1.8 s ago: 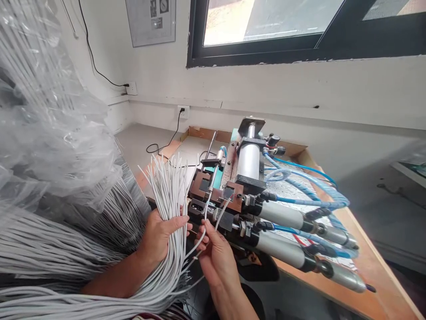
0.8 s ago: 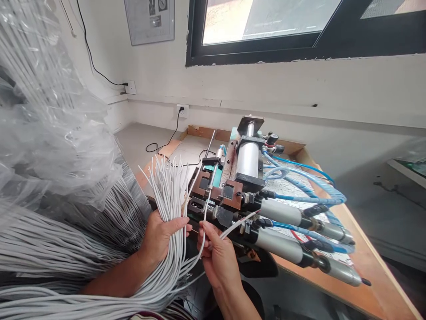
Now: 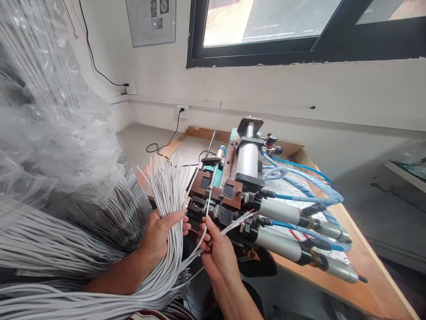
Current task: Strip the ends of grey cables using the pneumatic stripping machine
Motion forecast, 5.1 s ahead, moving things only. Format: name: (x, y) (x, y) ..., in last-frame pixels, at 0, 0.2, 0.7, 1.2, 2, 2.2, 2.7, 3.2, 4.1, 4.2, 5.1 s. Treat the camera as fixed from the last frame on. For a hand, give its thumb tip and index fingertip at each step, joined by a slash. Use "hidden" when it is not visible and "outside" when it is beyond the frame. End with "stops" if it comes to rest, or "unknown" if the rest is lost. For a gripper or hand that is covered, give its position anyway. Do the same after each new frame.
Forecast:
bundle of grey cables: (173, 231) (173, 230) (176, 251) (176, 253) (177, 245) (178, 247) (176, 244) (171, 240) (171, 257) (170, 256) (175, 247)
left hand: (183, 211)/(183, 211) (185, 213)/(183, 212) (189, 243)/(189, 237) (188, 241)/(186, 236) (188, 230)/(184, 226) (192, 234)/(189, 227) (188, 230)/(185, 227) (185, 225)/(182, 223) (191, 258)/(189, 240) (190, 254)/(188, 240) (190, 234)/(188, 230)
right hand: (206, 215)/(203, 219) (205, 214)/(202, 217) (201, 229)/(199, 234) (201, 228)/(195, 228) (207, 222)/(204, 226) (197, 223)/(192, 224) (205, 225)/(201, 224) (201, 226)/(197, 227) outside outside (198, 228)/(192, 229)

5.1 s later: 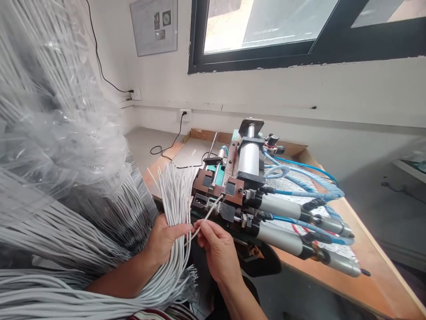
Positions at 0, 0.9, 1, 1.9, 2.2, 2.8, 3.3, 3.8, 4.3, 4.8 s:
bundle of grey cables: (180, 238) (182, 225) (182, 227) (172, 226) (180, 235) (178, 232) (180, 238) (177, 233) (177, 233) (174, 235)
left hand: (193, 226)/(192, 223) (195, 214)/(192, 205) (195, 215)/(192, 209) (186, 211)/(183, 211) (193, 223)/(192, 223) (191, 221)/(189, 218) (196, 230)/(193, 225) (187, 217)/(186, 216) (194, 221)/(189, 218) (185, 218)/(183, 217)
right hand: (201, 221)/(195, 223) (206, 208)/(209, 218) (206, 208)/(208, 217) (198, 253)/(199, 268) (202, 232)/(198, 228) (207, 222)/(201, 225) (199, 217)/(190, 220) (208, 223)/(206, 224) (203, 212)/(196, 215) (204, 232)/(200, 232)

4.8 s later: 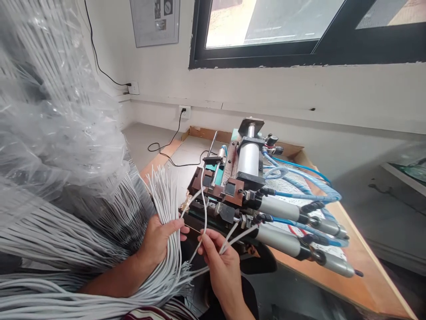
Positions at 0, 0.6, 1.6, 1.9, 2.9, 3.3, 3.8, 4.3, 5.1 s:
bundle of grey cables: (172, 236) (177, 244) (172, 227) (174, 225) (179, 230) (181, 236) (179, 238) (180, 241) (178, 231)
left hand: (185, 220)/(181, 218) (196, 234)/(194, 232) (185, 206)/(184, 207) (186, 207)/(185, 206) (193, 216)/(188, 214) (196, 226)/(192, 220) (192, 223)/(190, 223) (191, 228)/(189, 224) (191, 213)/(189, 212)
right hand: (203, 234)/(199, 233) (204, 228)/(193, 228) (205, 230)/(199, 229) (206, 215)/(201, 216) (209, 219)/(202, 221) (204, 211)/(195, 213) (205, 222)/(199, 225) (203, 223)/(199, 224) (201, 228)/(197, 227)

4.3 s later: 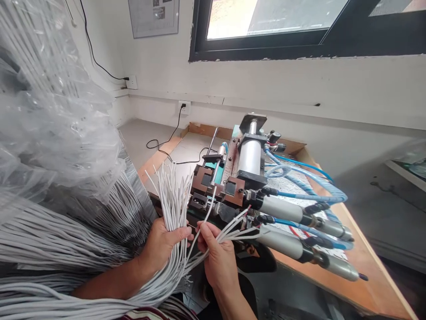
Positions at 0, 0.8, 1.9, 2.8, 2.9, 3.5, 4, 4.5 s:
bundle of grey cables: (178, 242) (176, 232) (175, 242) (176, 240) (177, 239) (176, 236) (179, 234) (176, 232)
left hand: (190, 228)/(188, 224) (189, 214)/(188, 212) (188, 228)/(188, 223) (189, 225)/(188, 222) (191, 226)/(189, 222) (190, 222)/(189, 220) (194, 220)/(190, 218) (190, 218)/(186, 216)
right hand: (202, 223)/(198, 224) (201, 229)/(196, 228) (199, 232)/(194, 233) (204, 224)/(201, 227) (204, 221)/(201, 224) (207, 226)/(202, 226) (211, 223)/(208, 226) (205, 226)/(200, 227)

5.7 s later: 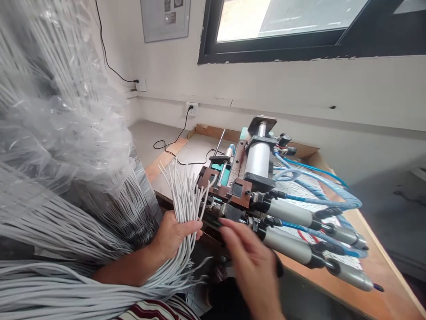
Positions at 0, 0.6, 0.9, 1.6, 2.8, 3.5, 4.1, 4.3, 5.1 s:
bundle of grey cables: (187, 236) (182, 225) (185, 224) (185, 232) (183, 227) (186, 224) (188, 223) stops
left hand: (203, 223)/(200, 223) (195, 211)/(194, 213) (197, 210)/(195, 212) (200, 218)/(198, 221) (197, 214)/(193, 213) (199, 209)/(196, 210) (204, 210)/(200, 213) (204, 208)/(200, 210) (206, 213)/(205, 213)
right hand: (228, 238)/(227, 232) (211, 216)/(205, 221) (211, 212)/(207, 220) (213, 222)/(206, 222) (213, 216)/(207, 225) (210, 221)/(204, 225) (207, 222)/(203, 224) (212, 220)/(208, 225) (206, 223)/(200, 223)

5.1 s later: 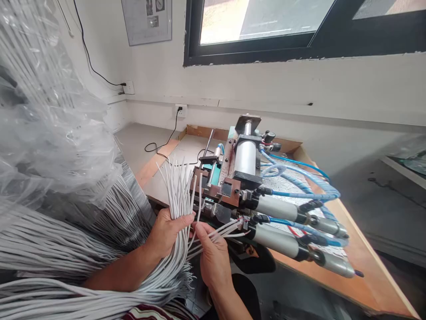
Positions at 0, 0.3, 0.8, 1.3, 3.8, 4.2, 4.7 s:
bundle of grey cables: (181, 229) (177, 229) (177, 231) (172, 231) (187, 206) (196, 197) (185, 203)
red-handled cutters: hidden hidden hidden hidden (278, 219) (240, 200) (379, 217)
left hand: (196, 216)/(195, 216) (190, 214)/(189, 213) (191, 216)/(187, 215) (188, 215)/(187, 212) (208, 193)/(204, 195) (218, 185)/(214, 184) (205, 188)/(205, 185)
right hand: (197, 226)/(192, 226) (200, 233)/(196, 237) (200, 231)/(197, 236) (192, 253)/(186, 253) (258, 204)/(260, 191) (226, 197)/(234, 202) (347, 213)/(359, 218)

